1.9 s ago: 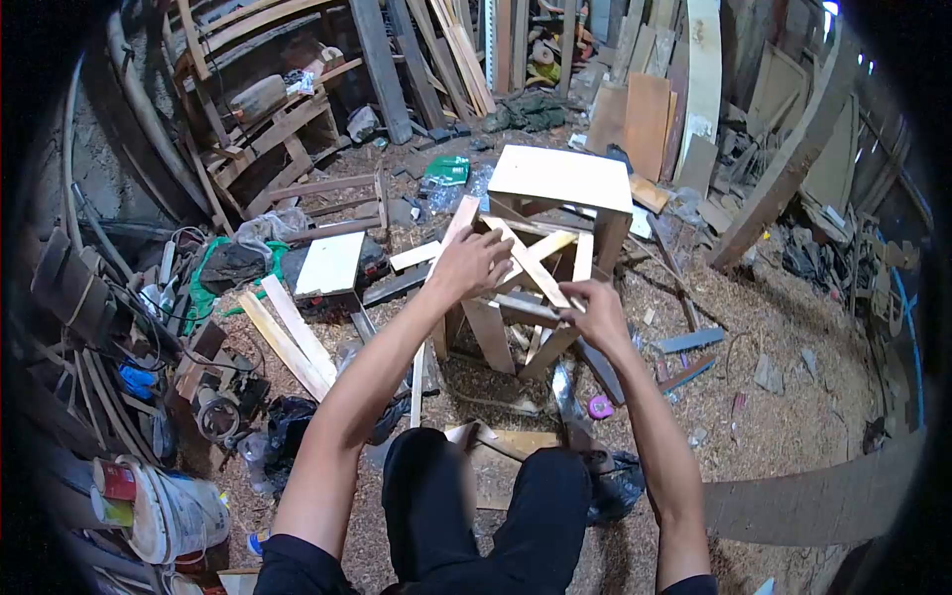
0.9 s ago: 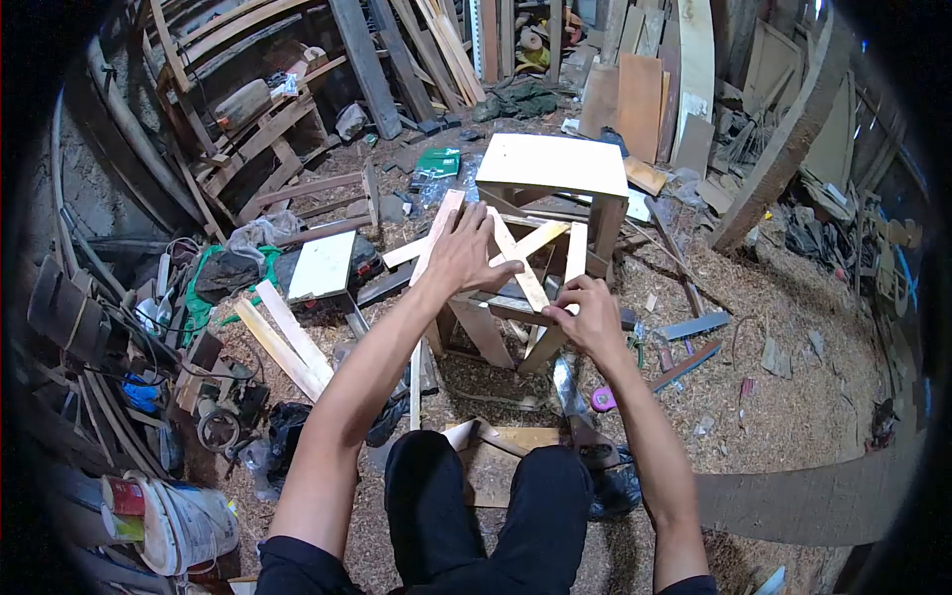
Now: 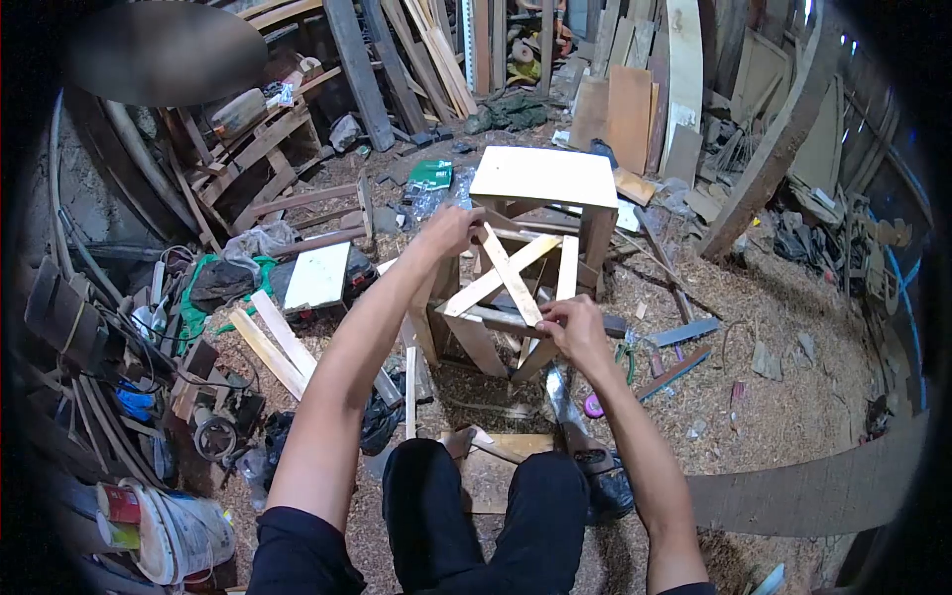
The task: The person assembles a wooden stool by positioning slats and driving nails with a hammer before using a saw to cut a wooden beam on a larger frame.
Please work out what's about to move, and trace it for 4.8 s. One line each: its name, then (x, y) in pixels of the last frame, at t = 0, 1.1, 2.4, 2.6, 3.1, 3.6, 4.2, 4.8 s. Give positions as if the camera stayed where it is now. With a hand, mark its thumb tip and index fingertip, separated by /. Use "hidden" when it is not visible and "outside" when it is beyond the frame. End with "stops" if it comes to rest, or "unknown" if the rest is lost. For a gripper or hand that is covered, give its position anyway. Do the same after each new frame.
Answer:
claw hammer with wooden handle: (506, 454) (506, 454) (506, 454) (506, 454) (506, 454) (506, 454) (479, 449) (282, 450)
left hand: (473, 229)/(479, 223) (474, 239)/(482, 231) (474, 239)/(480, 231) (472, 227)/(485, 221) (465, 226)/(493, 211) (364, 327)/(360, 316) (371, 441)/(366, 436) (291, 458)/(292, 456)
right hand: (543, 326)/(546, 316) (543, 329)/(545, 312) (538, 335)/(543, 332) (540, 325)/(547, 320) (540, 327)/(552, 318) (590, 408)/(594, 399) (489, 447)/(486, 437) (295, 451)/(291, 444)

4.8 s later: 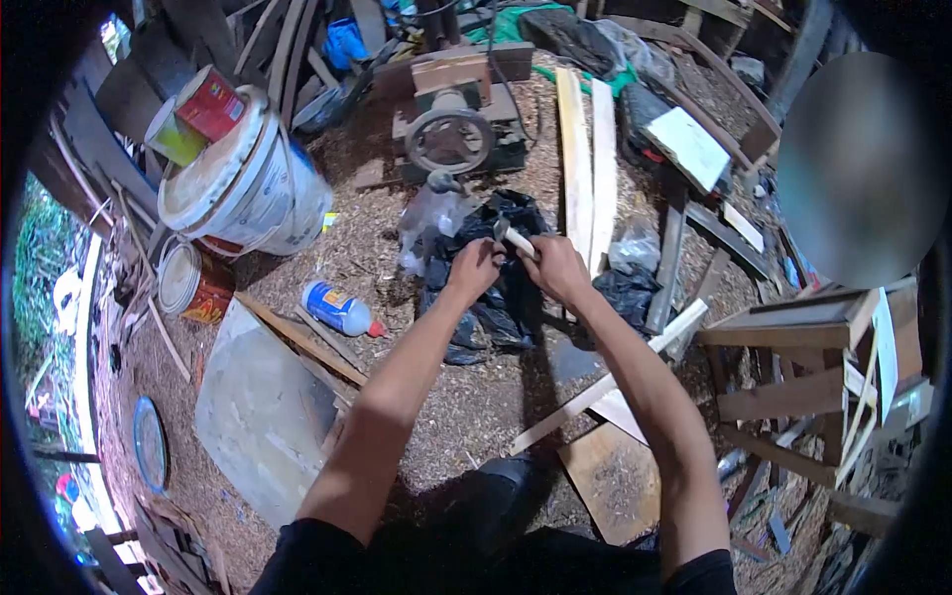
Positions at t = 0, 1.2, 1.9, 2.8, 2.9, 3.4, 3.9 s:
claw hammer with wooden handle: (524, 245) (668, 214) (875, 501) (868, 490) stops
small metal nail: hidden hidden (878, 444) (851, 457) stops
left hand: (497, 254)/(498, 252) (629, 227)/(633, 215) (881, 445)/(880, 432) (855, 453)/(854, 446) (854, 453)/(853, 442) (853, 456)/(852, 447) (852, 459)/(853, 452)
right hand: (529, 259)/(529, 248) (647, 224)/(652, 220) (859, 469)/(860, 468) (845, 462)/(845, 462) stops

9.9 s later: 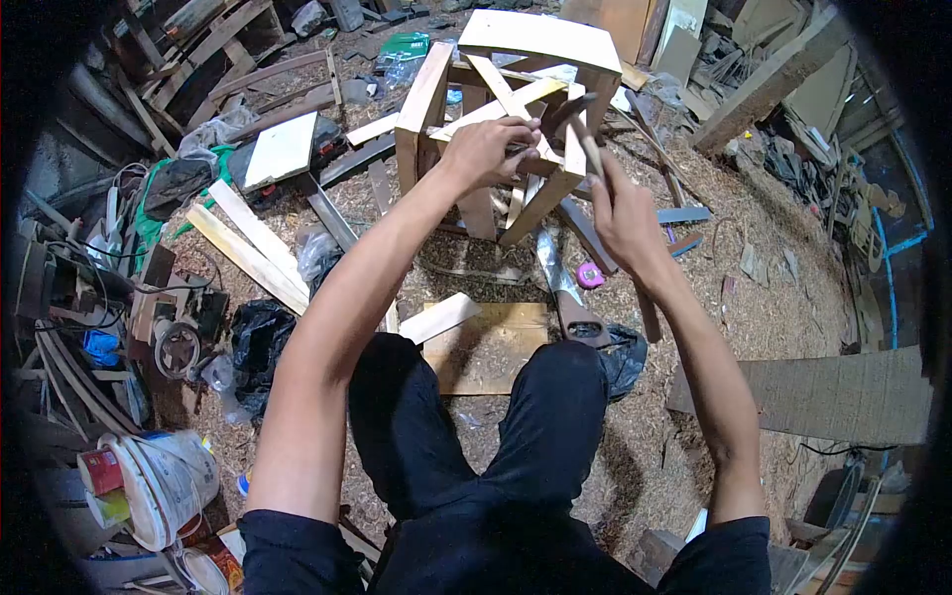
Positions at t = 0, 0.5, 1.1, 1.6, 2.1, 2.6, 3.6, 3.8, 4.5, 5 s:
claw hammer with wooden handle: (593, 158) (590, 163) (596, 163) (600, 194) (572, 193) (602, 167) (584, 178) (599, 159) (585, 182) (596, 161)
right hand: (597, 179)/(599, 162) (594, 181)/(596, 164) (597, 184)/(598, 162) (592, 215)/(600, 199) (566, 215)/(576, 199) (599, 185)/(605, 181) (589, 191)/(600, 199) (597, 179)/(608, 189) (582, 198)/(596, 202) (591, 183)/(602, 187)

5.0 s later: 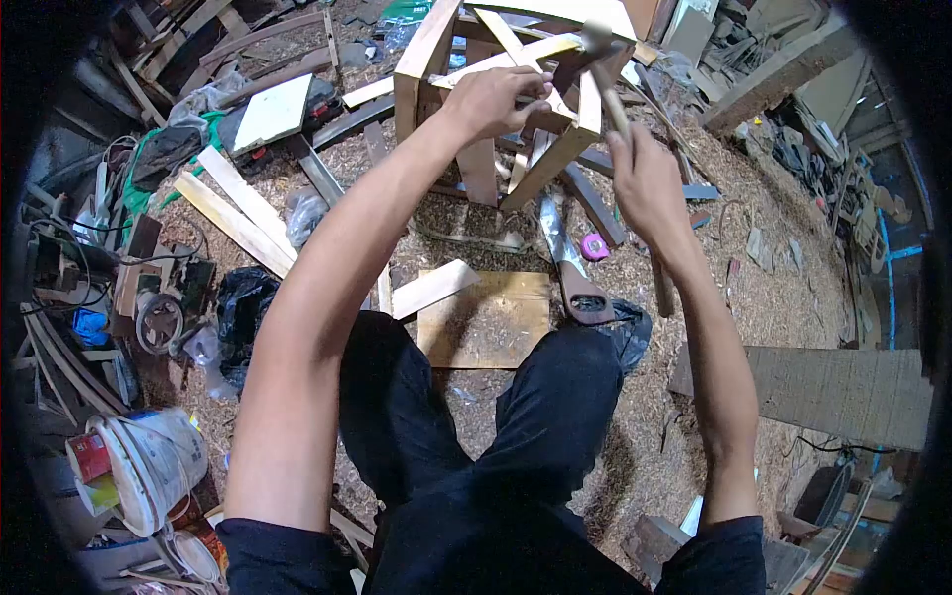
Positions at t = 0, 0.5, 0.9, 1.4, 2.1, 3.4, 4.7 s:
claw hammer with wooden handle: (616, 116) (603, 139) (611, 126) (602, 138) (602, 135) (616, 142) (604, 147)
left hand: (548, 104)/(549, 82) (548, 106)/(553, 80) (545, 105)/(549, 82) (546, 104)/(548, 84) (548, 106)/(549, 83) (502, 116)/(560, 74) (503, 118)/(557, 79)
right hand: (611, 139)/(622, 146) (604, 153)/(615, 161) (613, 141)/(622, 151) (606, 143)/(618, 153) (606, 151)/(613, 154) (614, 160)/(622, 148) (604, 175)/(613, 175)

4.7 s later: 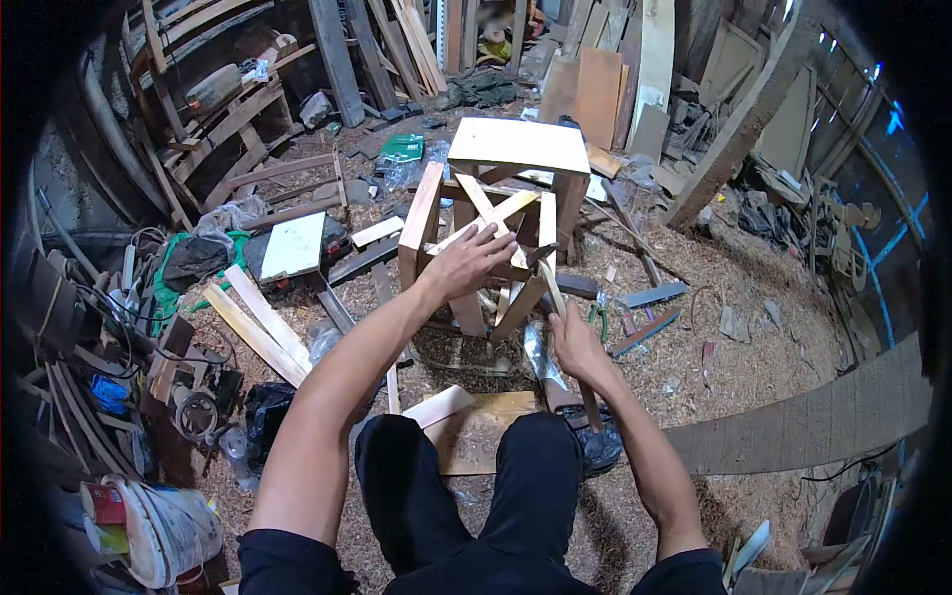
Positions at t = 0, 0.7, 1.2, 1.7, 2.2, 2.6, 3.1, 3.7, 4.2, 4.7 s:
claw hammer with wooden handle: (555, 293) (557, 292) (557, 297) (566, 279) (551, 294) (553, 296) (563, 309) (538, 306) (563, 296) (556, 276)
left hand: (480, 276)/(517, 242) (500, 261)/(506, 246) (513, 250)/(473, 232) (511, 246)/(468, 234) (513, 242)/(476, 193) (512, 248)/(485, 205) stops
right hand: (555, 316)/(564, 313) (558, 312)/(569, 309) (559, 318)/(569, 314) (561, 304)/(570, 307) (555, 311)/(564, 311) (555, 311)/(564, 313) (555, 327)/(560, 321) (532, 319)/(539, 316) (560, 311)/(565, 311) (557, 295)/(567, 303)

